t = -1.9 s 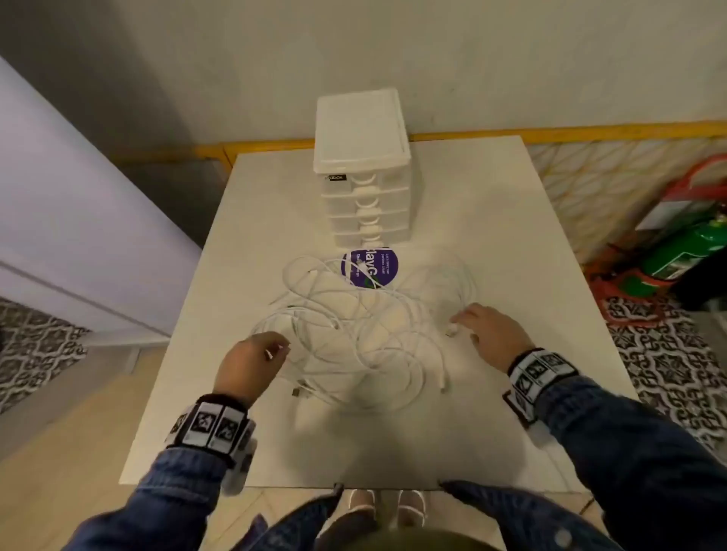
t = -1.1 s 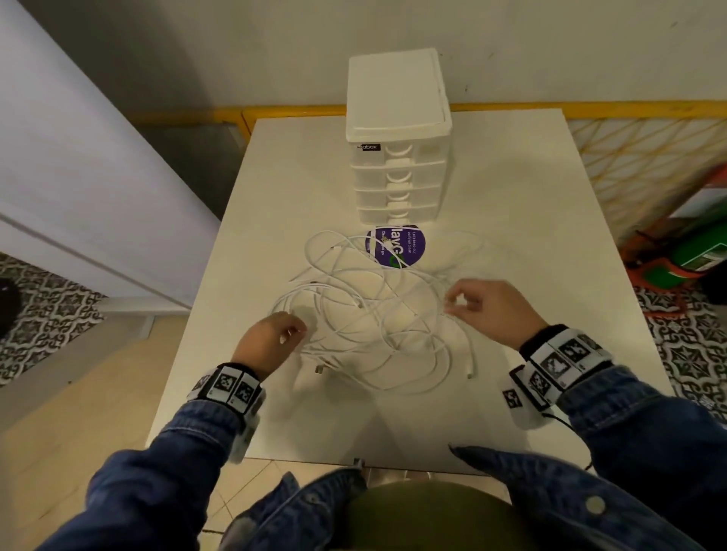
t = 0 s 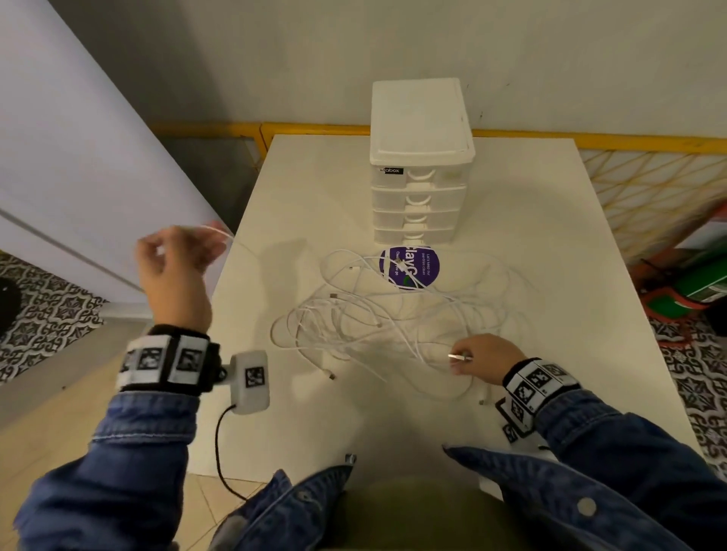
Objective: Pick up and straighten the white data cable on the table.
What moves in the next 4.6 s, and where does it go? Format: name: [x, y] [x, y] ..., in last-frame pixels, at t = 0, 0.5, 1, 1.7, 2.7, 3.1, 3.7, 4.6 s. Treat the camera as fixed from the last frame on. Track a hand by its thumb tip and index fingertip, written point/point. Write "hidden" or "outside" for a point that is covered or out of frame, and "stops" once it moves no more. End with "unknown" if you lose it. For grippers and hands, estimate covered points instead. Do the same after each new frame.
bunch of white data cables: [373, 318] [368, 313] [367, 320] [386, 307] [383, 320] [402, 298] [409, 290] [408, 283]
left hand: [184, 229]/[178, 224] [302, 261]/[292, 281] [290, 294]/[283, 298] [331, 302]/[322, 313] [295, 193]/[301, 199] [367, 114]/[378, 126] [391, 157]/[394, 179] [406, 168]/[419, 175]
right hand: [451, 371]/[453, 364] [432, 237]/[443, 258] [400, 264]/[413, 266] [439, 224]/[433, 228] [500, 216]/[488, 209] [463, 123]/[441, 130] [417, 194]/[406, 185] [386, 230]/[391, 190]

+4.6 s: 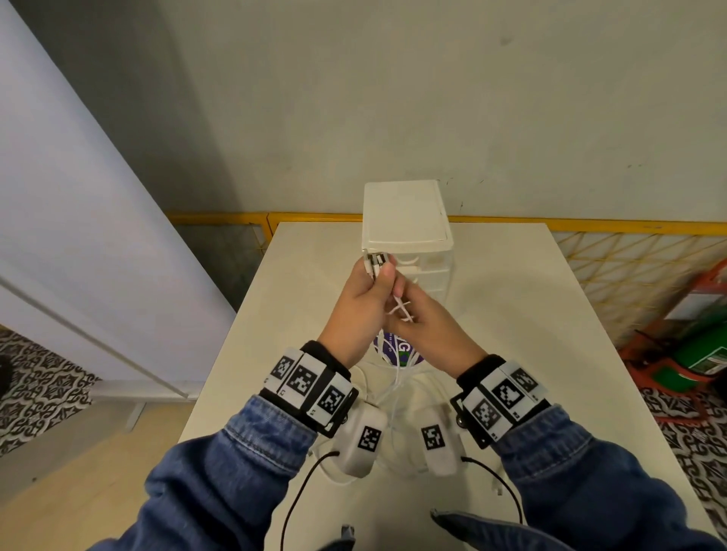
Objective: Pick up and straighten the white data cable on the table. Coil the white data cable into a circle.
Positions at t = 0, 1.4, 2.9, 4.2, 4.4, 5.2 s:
bunch of white data cables: [394, 364] [407, 356] [385, 342] [405, 309] [409, 307] [386, 351]
left hand: [388, 262]/[399, 267] [384, 265]/[381, 299] [251, 261]/[259, 280] [323, 202]/[357, 224] [345, 252]/[345, 283] [323, 223]/[339, 248]
right hand: [373, 313]/[378, 278] [410, 308]/[417, 317] [500, 312]/[487, 303] [444, 275]/[435, 277] [479, 254]/[472, 257] [383, 354]/[367, 354]

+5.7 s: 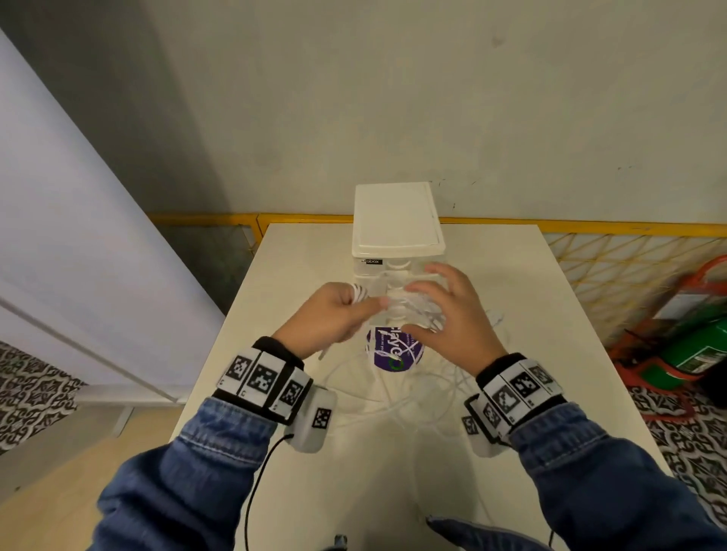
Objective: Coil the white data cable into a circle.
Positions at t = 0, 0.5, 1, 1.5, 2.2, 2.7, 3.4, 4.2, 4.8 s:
bunch of white data cables: [392, 341] [373, 330] [383, 347] [386, 354] [388, 346] [387, 349] [381, 359] [373, 352] [379, 349]
left hand: [387, 297]/[354, 323] [279, 245]/[263, 269] [347, 261]/[325, 291] [369, 290]/[350, 310] [320, 277]/[308, 309] [309, 274]/[300, 305] [342, 271]/[339, 301] [291, 262]/[293, 288] [244, 270]/[248, 300]
right hand: [406, 327]/[408, 294] [450, 301]/[445, 295] [408, 306]/[397, 294] [388, 310]/[378, 298] [463, 317]/[462, 317] [469, 285]/[462, 303] [409, 333]/[396, 322] [440, 320]/[432, 302] [504, 314]/[496, 318]

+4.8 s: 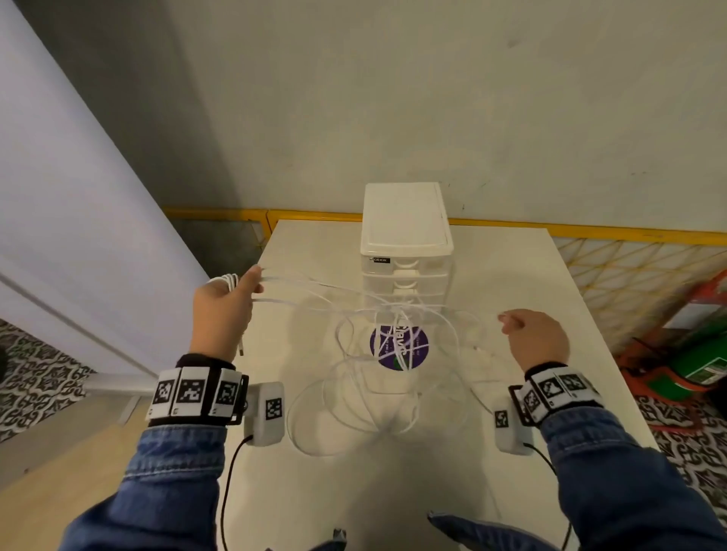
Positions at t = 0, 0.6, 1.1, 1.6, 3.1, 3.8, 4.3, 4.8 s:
bunch of white data cables: [384, 347] [387, 348] [388, 341] [368, 340] [396, 347] [396, 338] [402, 340] [402, 333]
left hand: [254, 264]/[257, 294] [312, 255]/[312, 285] [236, 256]/[244, 278] [362, 272]/[355, 301] [259, 199]/[289, 201] [402, 303]/[376, 330] [364, 325]/[343, 337] [317, 296]/[310, 325]
right hand: [511, 317]/[503, 320] [419, 330]/[413, 330] [538, 353]/[535, 350] [347, 349]/[381, 269] [392, 359]/[385, 359] [415, 321]/[413, 298] [475, 297]/[460, 296] [502, 311]/[494, 310]

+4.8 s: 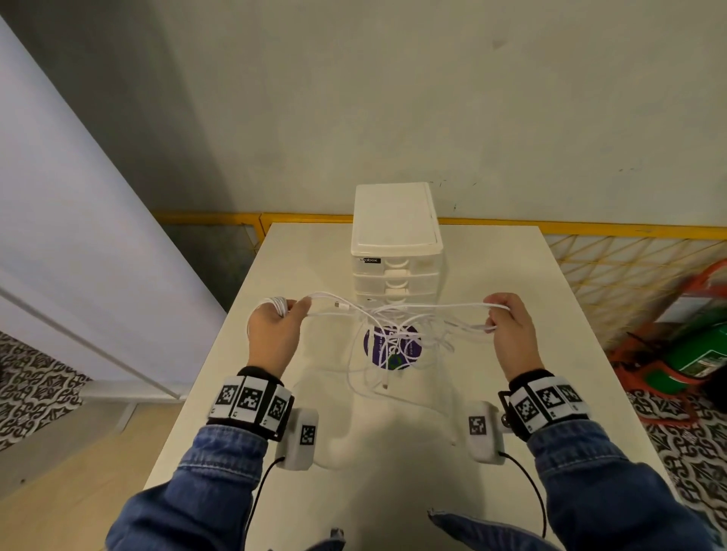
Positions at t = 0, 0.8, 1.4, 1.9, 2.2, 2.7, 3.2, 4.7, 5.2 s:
bunch of white data cables: [392, 332] [379, 348] [381, 345] [391, 334] [385, 346] [382, 336] [403, 349] [397, 349] [388, 333]
left hand: [307, 297]/[300, 326] [319, 296]/[320, 314] [335, 291]/[338, 308] [279, 301]/[279, 317] [333, 294]/[334, 309] [336, 315]/[321, 331] [398, 347]/[373, 371] [382, 338]/[367, 352] [326, 288]/[324, 315]
right hand: [491, 308]/[483, 307] [394, 338]/[390, 337] [390, 336]/[406, 313] [485, 302]/[477, 304] [424, 322]/[426, 286] [405, 334]/[405, 336] [420, 303]/[407, 301] [401, 337]/[399, 313] [444, 296]/[437, 297]

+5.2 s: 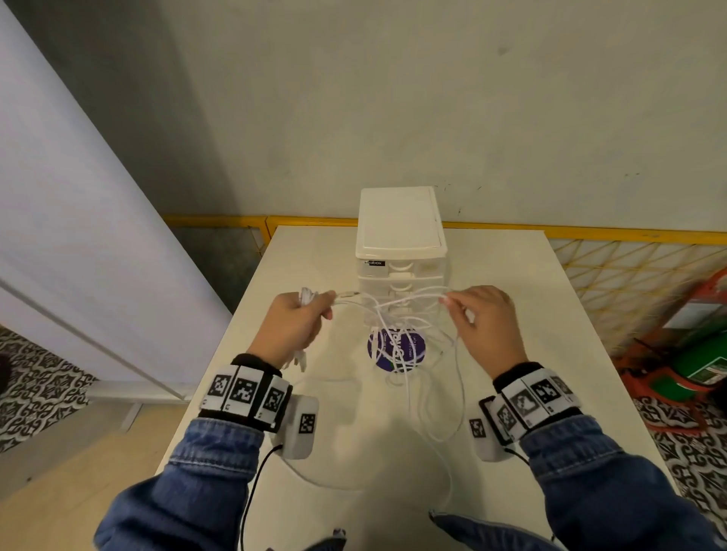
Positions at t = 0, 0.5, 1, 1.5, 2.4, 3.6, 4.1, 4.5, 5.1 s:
bunch of white data cables: [392, 335] [357, 338] [372, 348] [349, 339] [354, 340] [383, 338] [376, 327] [369, 333] [364, 335]
left hand: [331, 290]/[329, 316] [293, 289]/[299, 303] [324, 308]/[308, 324] [310, 305]/[294, 322] [269, 285]/[269, 302] [378, 302]/[359, 328] [301, 268]/[305, 293] [205, 279]/[211, 295] [335, 270]/[328, 301]
right hand: [448, 299]/[441, 300] [510, 349]/[501, 324] [404, 319]/[397, 319] [454, 336]/[471, 328] [491, 331]/[484, 329] [390, 327]/[390, 298] [385, 341]/[401, 318] [457, 326]/[449, 337] [372, 339]/[378, 304]

